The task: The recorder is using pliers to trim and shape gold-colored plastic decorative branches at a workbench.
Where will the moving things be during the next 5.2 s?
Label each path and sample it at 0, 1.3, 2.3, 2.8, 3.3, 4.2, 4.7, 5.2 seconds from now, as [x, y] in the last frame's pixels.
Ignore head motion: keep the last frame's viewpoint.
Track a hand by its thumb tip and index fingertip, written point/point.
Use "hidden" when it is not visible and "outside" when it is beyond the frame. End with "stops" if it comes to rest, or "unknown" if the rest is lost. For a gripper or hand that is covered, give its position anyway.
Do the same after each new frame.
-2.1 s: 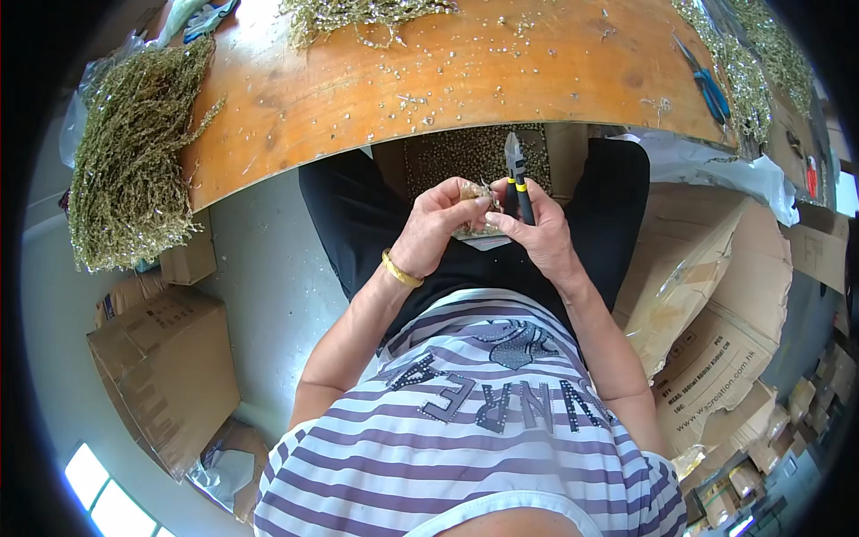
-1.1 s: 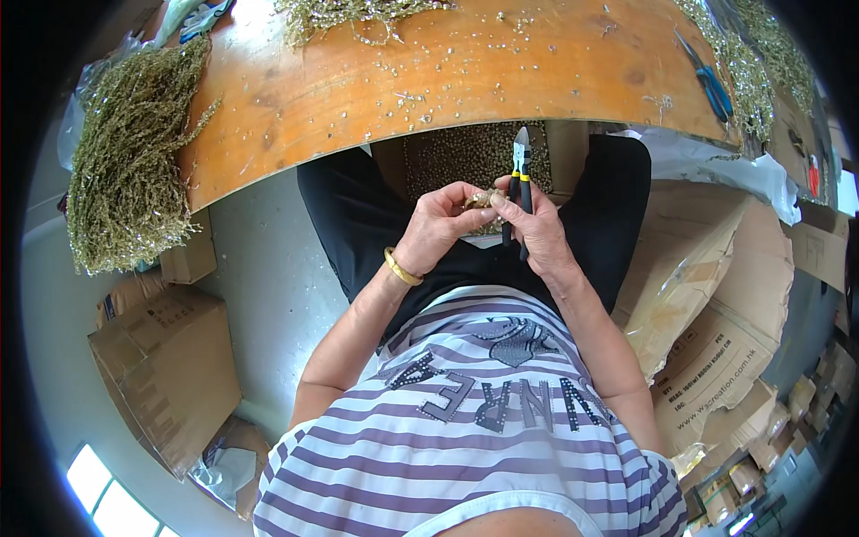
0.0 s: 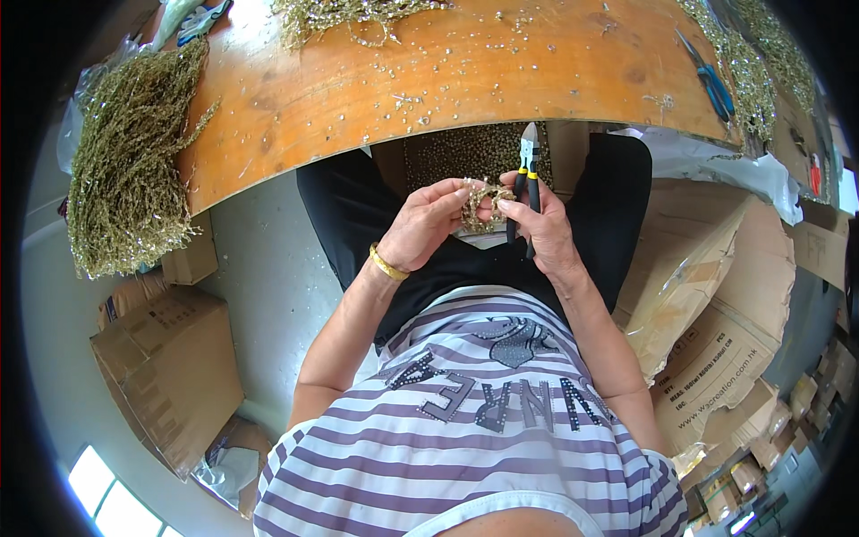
black and yellow cutting pliers: [528, 177] [524, 201] [519, 206] [643, 199] [660, 186] [495, 137] [491, 171] [492, 168]
gold glitter branch: [483, 207] [487, 213] [473, 214] [492, 184] [499, 178] [469, 177] [461, 208] [457, 216]
left hand: [466, 189]/[483, 186] [471, 195]/[472, 191] [454, 179]/[456, 180] [346, 167]/[350, 164] [327, 158]/[333, 153] [467, 183]/[464, 173] [463, 199]/[456, 166] [460, 198]/[462, 185]
right hand: [503, 201]/[504, 181] [507, 226]/[503, 206] [505, 233]/[499, 216] [643, 187]/[641, 171] [658, 174]/[658, 160] [478, 157]/[473, 149] [476, 208]/[469, 176] [481, 199]/[468, 177]

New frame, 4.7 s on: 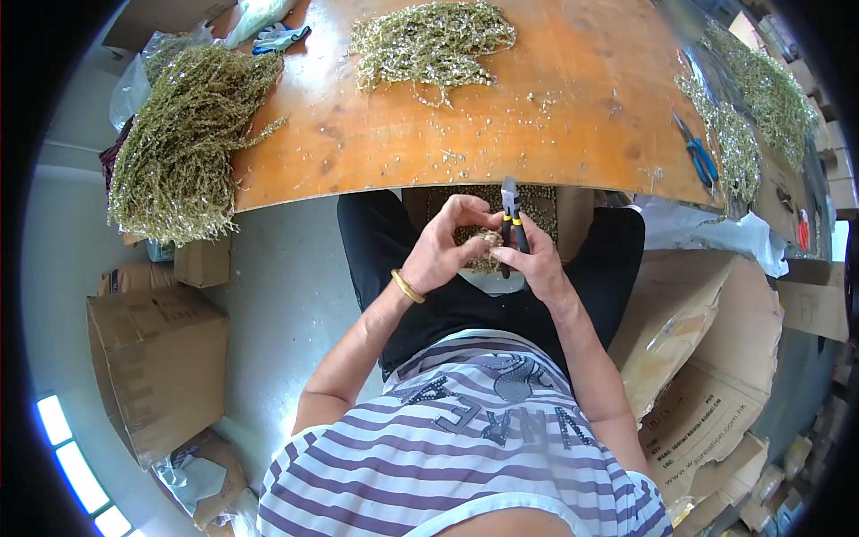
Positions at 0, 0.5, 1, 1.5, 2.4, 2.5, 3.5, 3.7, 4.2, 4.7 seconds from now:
black and yellow cutting pliers: [511, 222] [512, 219] [508, 218] [507, 215] [505, 225] [502, 225] [621, 186] [599, 157] [524, 195] [525, 206]
gold glitter branch: [483, 250] [479, 256] [491, 250] [489, 243] [518, 242] [523, 243] [565, 219] [552, 186] [492, 165] [434, 165]
left hand: [485, 243]/[484, 214] [484, 240]/[486, 231] [488, 237]/[482, 247] [488, 222]/[483, 236] [519, 254]/[515, 268] [525, 255]/[520, 268] [532, 206]/[547, 239] [498, 141]/[515, 185] [464, 71]/[507, 83] [414, 112]/[473, 121]
right hand: [496, 250]/[493, 224] [500, 244]/[491, 226] [498, 245]/[493, 219] [491, 245]/[493, 220] [495, 247]/[496, 228] [495, 248]/[499, 228] [601, 195]/[617, 178] [577, 174]/[587, 157] [508, 207]/[505, 200] [512, 209]/[502, 194]

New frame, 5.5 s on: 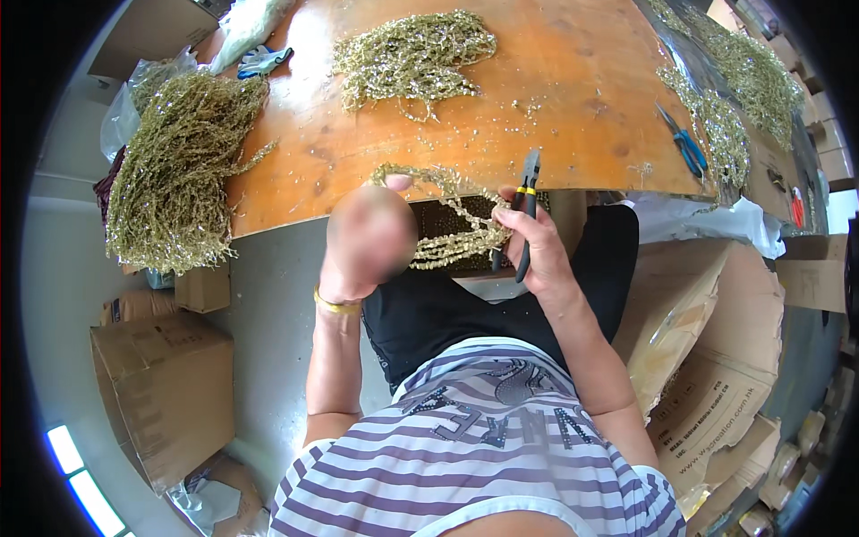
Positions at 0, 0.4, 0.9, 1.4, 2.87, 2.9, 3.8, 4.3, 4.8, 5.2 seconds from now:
black and yellow cutting pliers: [526, 199] [533, 196] [538, 195] [523, 206] [509, 274] [508, 274] [552, 254] [537, 219] [516, 270] [514, 272]
gold glitter branch: [454, 219] [473, 218] [475, 233] [465, 215] [467, 224] [466, 224] [464, 216] [485, 217] [479, 216] [480, 223]
left hand: [387, 217]/[405, 188] [467, 258]/[466, 243] [464, 245]/[467, 239] [467, 239]/[466, 229] [462, 234]/[463, 231] [462, 234]/[464, 232] [464, 245]/[461, 241] [475, 233]/[477, 229] [471, 240]/[474, 229] [466, 248]/[474, 238]
right hand: [502, 213]/[499, 195] [508, 208]/[506, 191] [506, 208]/[515, 189] [496, 225]/[501, 205] [498, 294]/[497, 271] [496, 293]/[495, 271] [535, 260]/[528, 250] [515, 228]/[519, 214] [507, 291]/[496, 279] [505, 289]/[495, 285]

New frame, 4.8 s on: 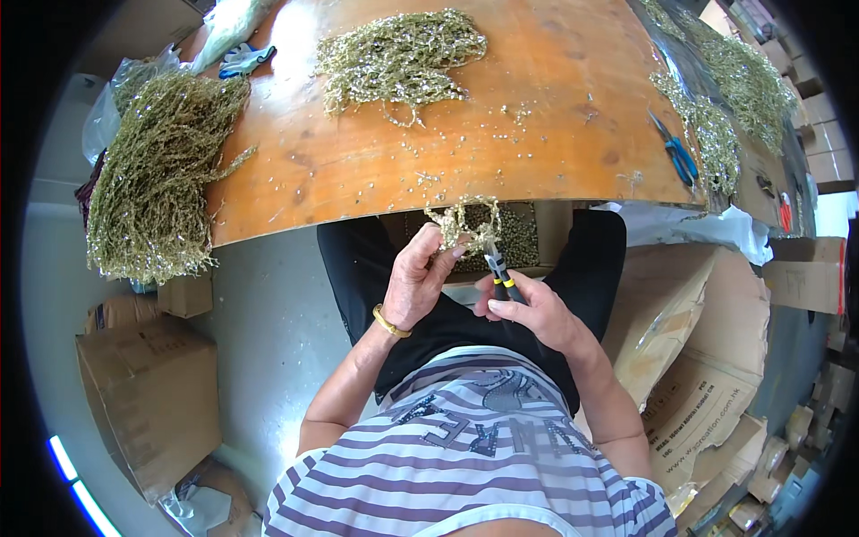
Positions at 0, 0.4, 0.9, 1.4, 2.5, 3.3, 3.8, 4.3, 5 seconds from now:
black and yellow cutting pliers: [503, 282] [500, 283] [514, 244] [535, 224] [563, 211] [508, 240] [565, 237] [638, 120] [569, 231]
gold glitter branch: [466, 226] [467, 232] [467, 243] [455, 256] [487, 250] [470, 254] [503, 241] [585, 87] [580, 65]
left hand: [457, 250]/[460, 239] [452, 258]/[460, 248] [460, 266]/[468, 252] [388, 214]/[413, 224] [450, 238]/[452, 241] [465, 234]/[466, 248] [461, 265]/[468, 260] [519, 32]/[531, 32] [443, 124]/[455, 113]
right hand: [494, 303]/[482, 290] [492, 301]/[481, 296] [507, 243]/[494, 234] [523, 233]/[517, 215] [545, 220]/[538, 202] [502, 268]/[484, 244] [562, 255]/[549, 243] [625, 103]/[622, 121] [565, 220]/[545, 222]

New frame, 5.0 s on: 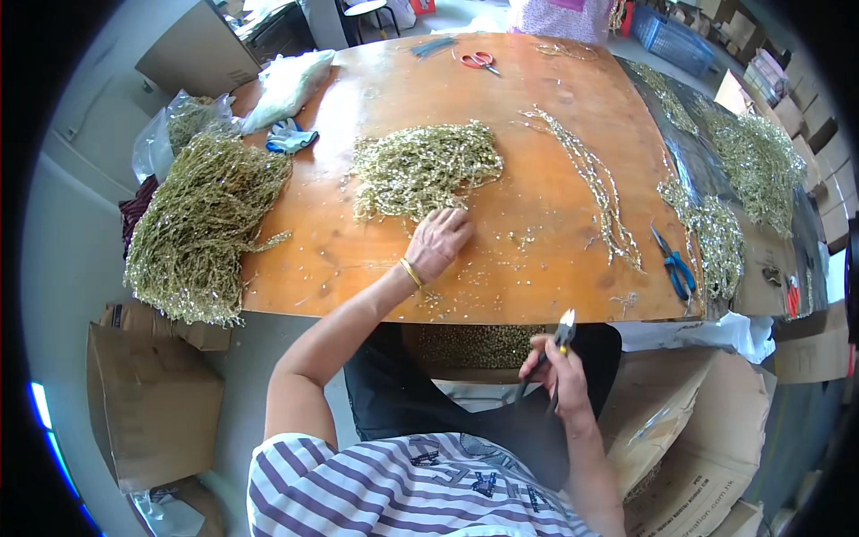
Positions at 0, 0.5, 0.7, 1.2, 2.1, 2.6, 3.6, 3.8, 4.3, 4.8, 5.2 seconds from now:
black and yellow cutting pliers: [558, 349] [459, 195] [454, 195] [461, 162] [489, 427] [515, 416] [485, 375] [489, 361] [491, 343] [509, 364] [513, 370]
gold glitter branch: [432, 212] [420, 208] [427, 216] [424, 238] [450, 393] [494, 389] [462, 361] [458, 361] [465, 363] [471, 378] [478, 380]
left hand: [458, 238]/[469, 229] [449, 241]/[459, 229] [450, 255]/[460, 244] [448, 319]/[449, 306] [446, 364]/[460, 363] [491, 381]/[494, 377] [467, 359]/[465, 352] [458, 355]/[459, 352] [459, 362]/[460, 351] [470, 365]/[475, 359] [481, 373]/[481, 364]
right hand: [555, 339]/[538, 339] [451, 205]/[459, 189] [453, 205]/[462, 193] [470, 167]/[469, 165] [476, 438]/[484, 424] [507, 428]/[525, 404] [486, 387]/[494, 377] [484, 369]/[493, 365] [478, 352]/[487, 346] [486, 373]/[495, 359] [492, 378]/[497, 365]

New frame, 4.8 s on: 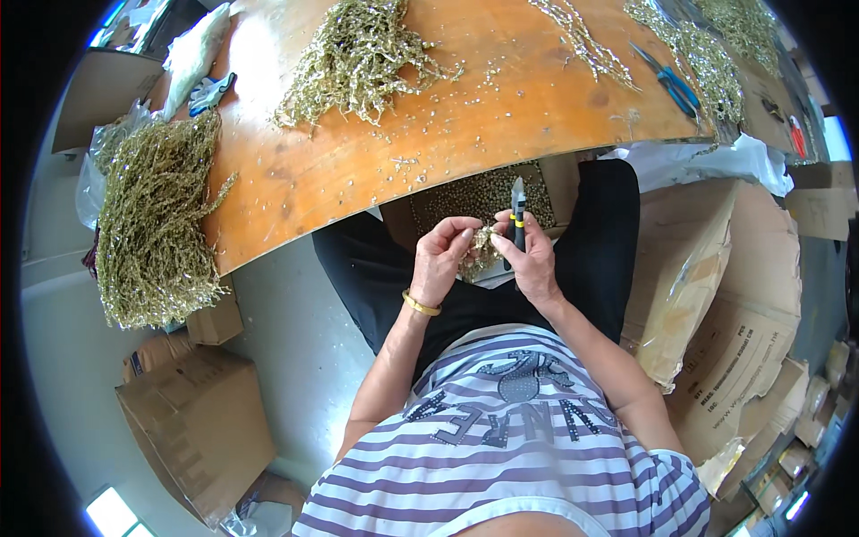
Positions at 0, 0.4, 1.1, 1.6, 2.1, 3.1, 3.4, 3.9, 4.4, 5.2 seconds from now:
black and yellow cutting pliers: [518, 222] [524, 224] [529, 221] [537, 211] [529, 222] [523, 218] [535, 211] [518, 229] [544, 224] [526, 268]
gold glitter branch: [479, 250] [487, 247] [497, 243] [495, 227] [487, 235] [497, 263] [495, 271] [488, 270] [473, 254] [475, 259]
left hand: [473, 234]/[478, 227] [488, 238]/[484, 228] [489, 240]/[492, 229] [491, 242]/[489, 234] [486, 239]/[485, 232] [483, 240]/[488, 235] [483, 238]/[494, 238] [480, 245]/[484, 245] [465, 237]/[466, 230] [472, 252]/[470, 244]
right hand: [494, 238]/[499, 219] [502, 240]/[503, 223] [507, 241]/[510, 219] [511, 233]/[517, 213] [502, 245]/[506, 221] [509, 236]/[502, 223] [518, 230]/[510, 215] [500, 244]/[497, 238] [527, 242]/[533, 216] [529, 292]/[531, 261]

